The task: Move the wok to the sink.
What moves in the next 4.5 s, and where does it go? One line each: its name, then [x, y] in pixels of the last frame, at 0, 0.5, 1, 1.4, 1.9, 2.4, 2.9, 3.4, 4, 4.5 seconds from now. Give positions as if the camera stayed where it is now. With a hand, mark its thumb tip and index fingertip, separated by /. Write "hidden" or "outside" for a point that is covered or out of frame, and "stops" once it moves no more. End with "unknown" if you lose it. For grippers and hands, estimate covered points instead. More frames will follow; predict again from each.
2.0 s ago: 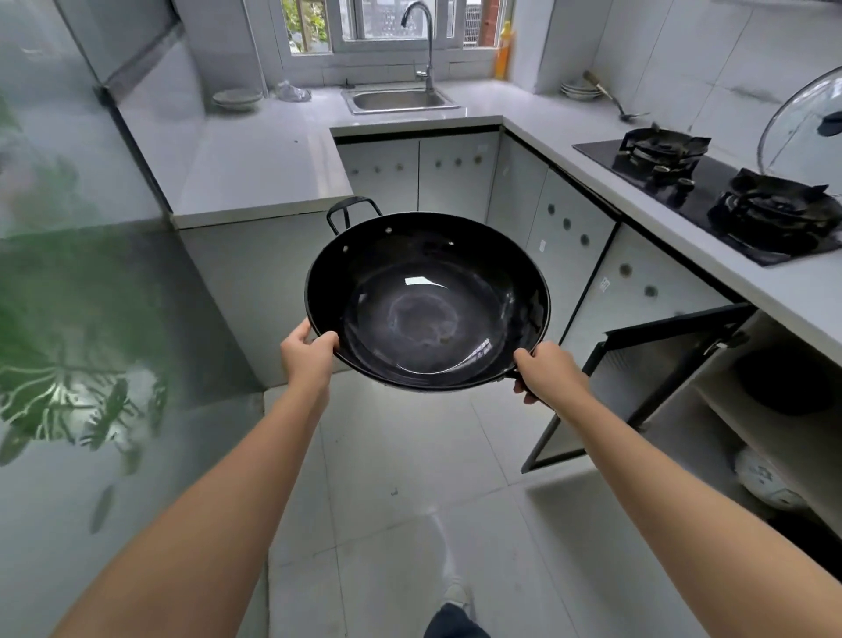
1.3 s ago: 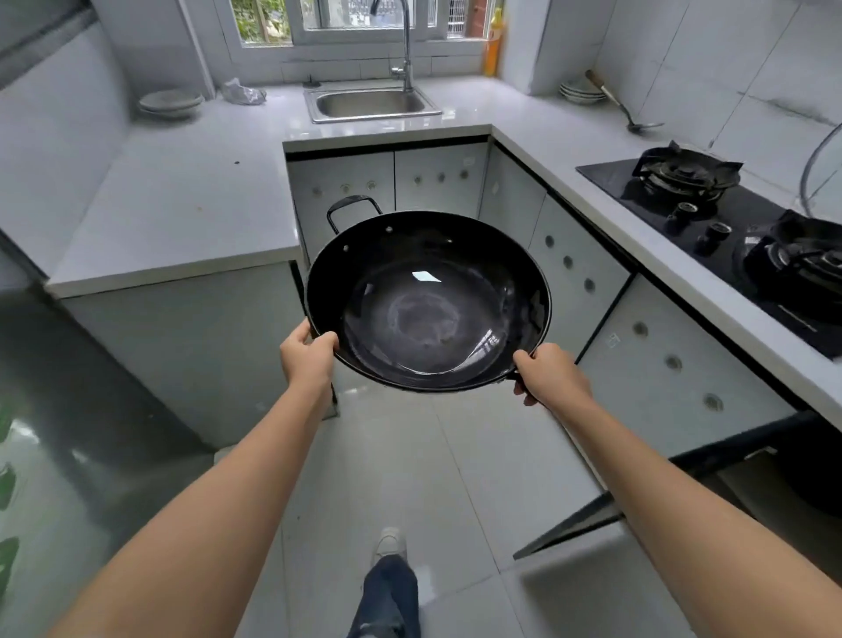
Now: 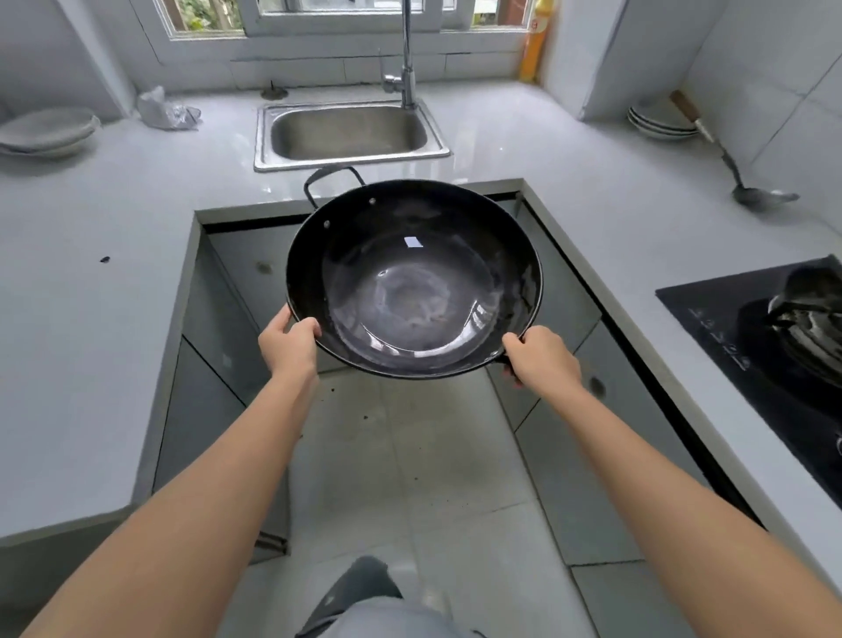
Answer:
black wok with long handle: [414, 279] [349, 168] [312, 110] [312, 80] [314, 77] [325, 88] [332, 96] [336, 99] [337, 110] [347, 108]
left hand: [318, 338]/[315, 299] [278, 225]/[278, 201] [249, 158]/[243, 147] [256, 123]/[253, 120] [260, 112]/[259, 98] [269, 112]/[268, 99] [280, 111]/[278, 98] [284, 113]/[280, 99] [278, 109]/[263, 106] [284, 114]/[286, 102]
right hand: [516, 339]/[513, 364] [433, 221]/[434, 244] [389, 155]/[390, 174] [381, 117]/[382, 129] [378, 111]/[378, 120] [386, 117]/[388, 133] [394, 121]/[394, 133] [396, 121]/[397, 129] [399, 122]/[403, 133] [412, 118]/[415, 128]

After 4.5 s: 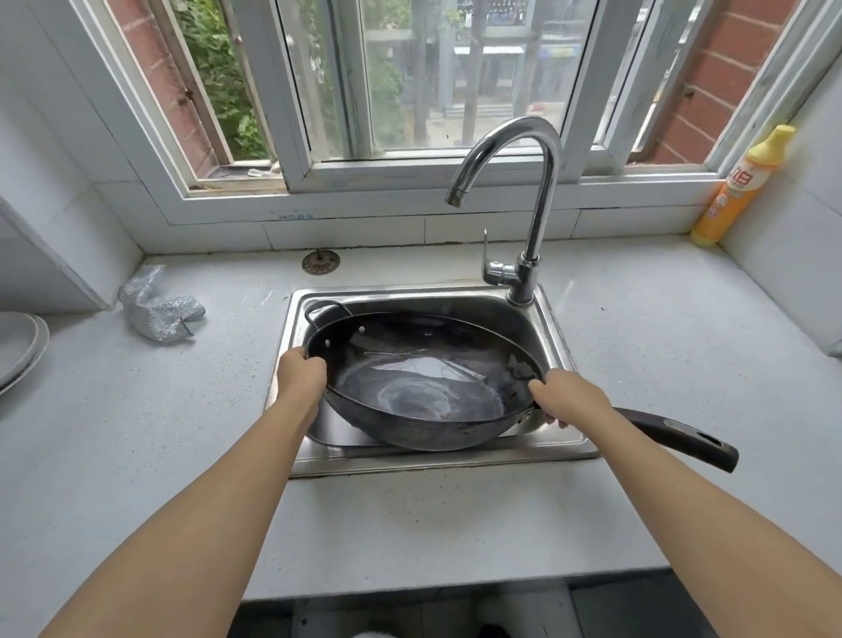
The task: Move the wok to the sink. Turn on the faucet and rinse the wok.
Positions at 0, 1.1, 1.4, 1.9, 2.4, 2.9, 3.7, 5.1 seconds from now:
black wok with long handle: [425, 379] [450, 379] stops
left hand: [312, 378]/[316, 369] [360, 363]/[348, 344] [407, 356]/[407, 344] [406, 356]/[410, 376] [396, 357]/[398, 371] [379, 369]/[375, 361] [375, 371]/[376, 364] [372, 394]/[349, 360]
right hand: [540, 383]/[544, 402] [544, 363]/[553, 375] [540, 362]/[546, 371] [505, 297]/[490, 278] [491, 250]/[489, 239] [486, 241]/[485, 251] [482, 249]/[479, 255] [529, 369]/[524, 352]

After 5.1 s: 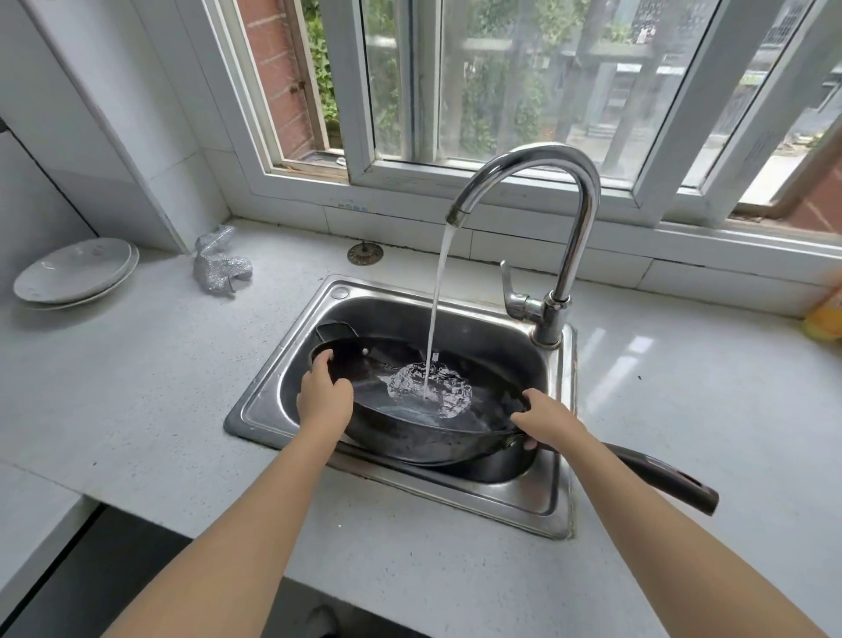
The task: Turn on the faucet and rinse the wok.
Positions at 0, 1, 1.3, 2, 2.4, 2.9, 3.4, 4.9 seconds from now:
black wok with long handle: [421, 399] [419, 397] [416, 397] [405, 392] [414, 378] [417, 375] [419, 375] [413, 348]
left hand: [337, 388]/[332, 350] [323, 391]/[319, 353] [322, 391]/[314, 352] [297, 409]/[282, 366] [315, 418]/[289, 370] [319, 425]/[285, 383] [328, 424]/[312, 406] [357, 412]/[351, 378]
right hand: [516, 416]/[522, 397] [515, 424]/[525, 425] [519, 423]/[522, 423] [523, 415]/[531, 417] [534, 406]/[542, 408] [532, 401]/[541, 405] [518, 407]/[530, 404] [524, 354]/[521, 354]

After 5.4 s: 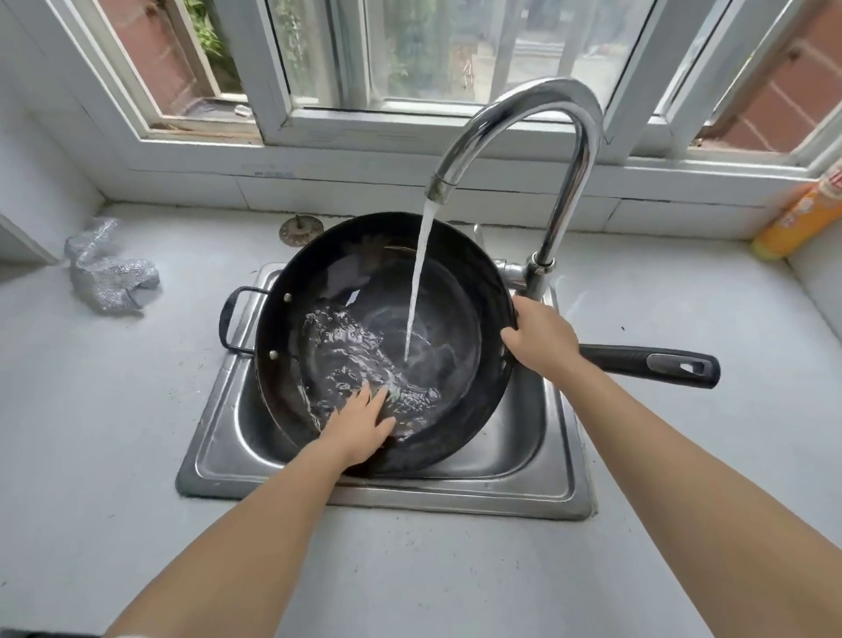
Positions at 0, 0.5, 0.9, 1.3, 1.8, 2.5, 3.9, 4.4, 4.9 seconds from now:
left hand: [393, 416]/[385, 381] [348, 414]/[341, 375] [404, 440]/[401, 408] [512, 392]/[500, 367] [394, 439]/[404, 409] [317, 367]/[323, 332] [437, 339]/[444, 304] [369, 367]/[362, 331] [413, 433]/[404, 392]

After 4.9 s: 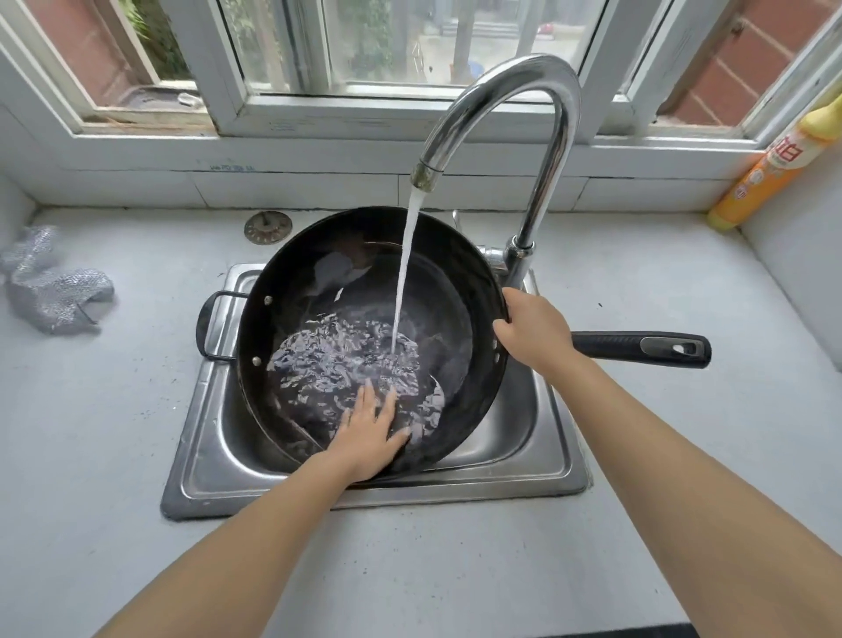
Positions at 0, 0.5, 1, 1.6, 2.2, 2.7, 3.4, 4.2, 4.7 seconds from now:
black wok with long handle: [372, 345] [373, 344] [374, 343] [377, 345] [378, 345] [368, 362] [356, 390] [363, 399] [362, 400]
left hand: [407, 426]/[393, 386] [467, 409]/[466, 389] [428, 436]/[438, 410] [297, 423]/[288, 384] [279, 425]/[227, 392] [231, 425]/[200, 385] [191, 423]/[176, 369] [197, 386]/[209, 348] [206, 363]/[202, 336]
right hand: [504, 317]/[503, 318] [504, 317]/[501, 318] [503, 318]/[504, 320] [505, 320]/[501, 320] [506, 324]/[500, 322] [499, 354]/[502, 359] [486, 394]/[489, 402] [480, 402]/[490, 408] [419, 401]/[427, 415]

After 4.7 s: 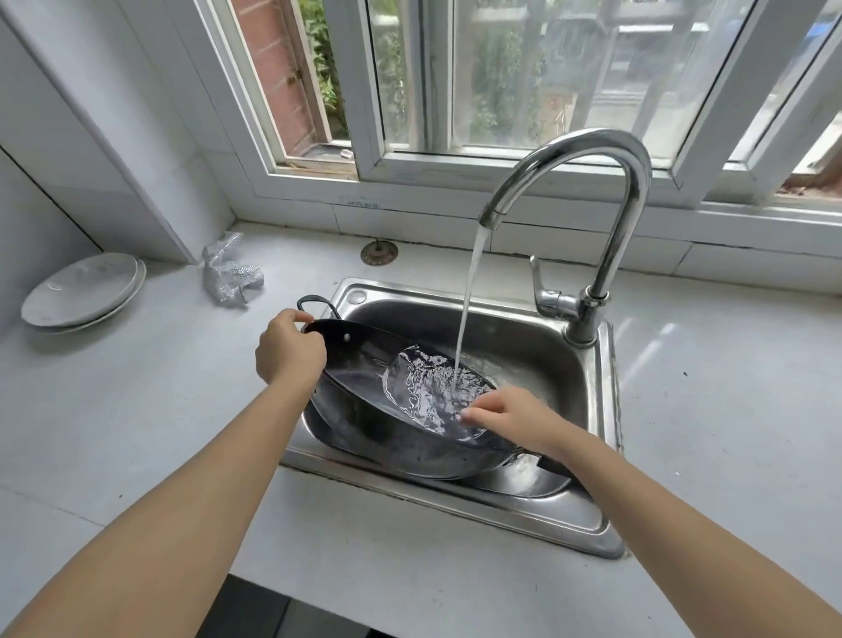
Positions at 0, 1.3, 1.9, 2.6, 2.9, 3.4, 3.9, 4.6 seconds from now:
black wok with long handle: [412, 399] [453, 349] [470, 327] [474, 321] [474, 318] [484, 324] stops
left hand: [305, 338]/[308, 319] [384, 260]/[391, 262] [419, 236]/[422, 237] [397, 242]/[408, 231] [395, 241]/[403, 227] [407, 248]/[414, 232] [409, 248]/[410, 238] [430, 286]/[417, 249]
right hand: [460, 412]/[467, 429] [512, 309]/[517, 343] [543, 274]/[539, 308] [549, 265]/[550, 299] [550, 259]/[549, 298] [565, 268]/[562, 310] [530, 297]/[526, 259] [531, 296]/[526, 256]

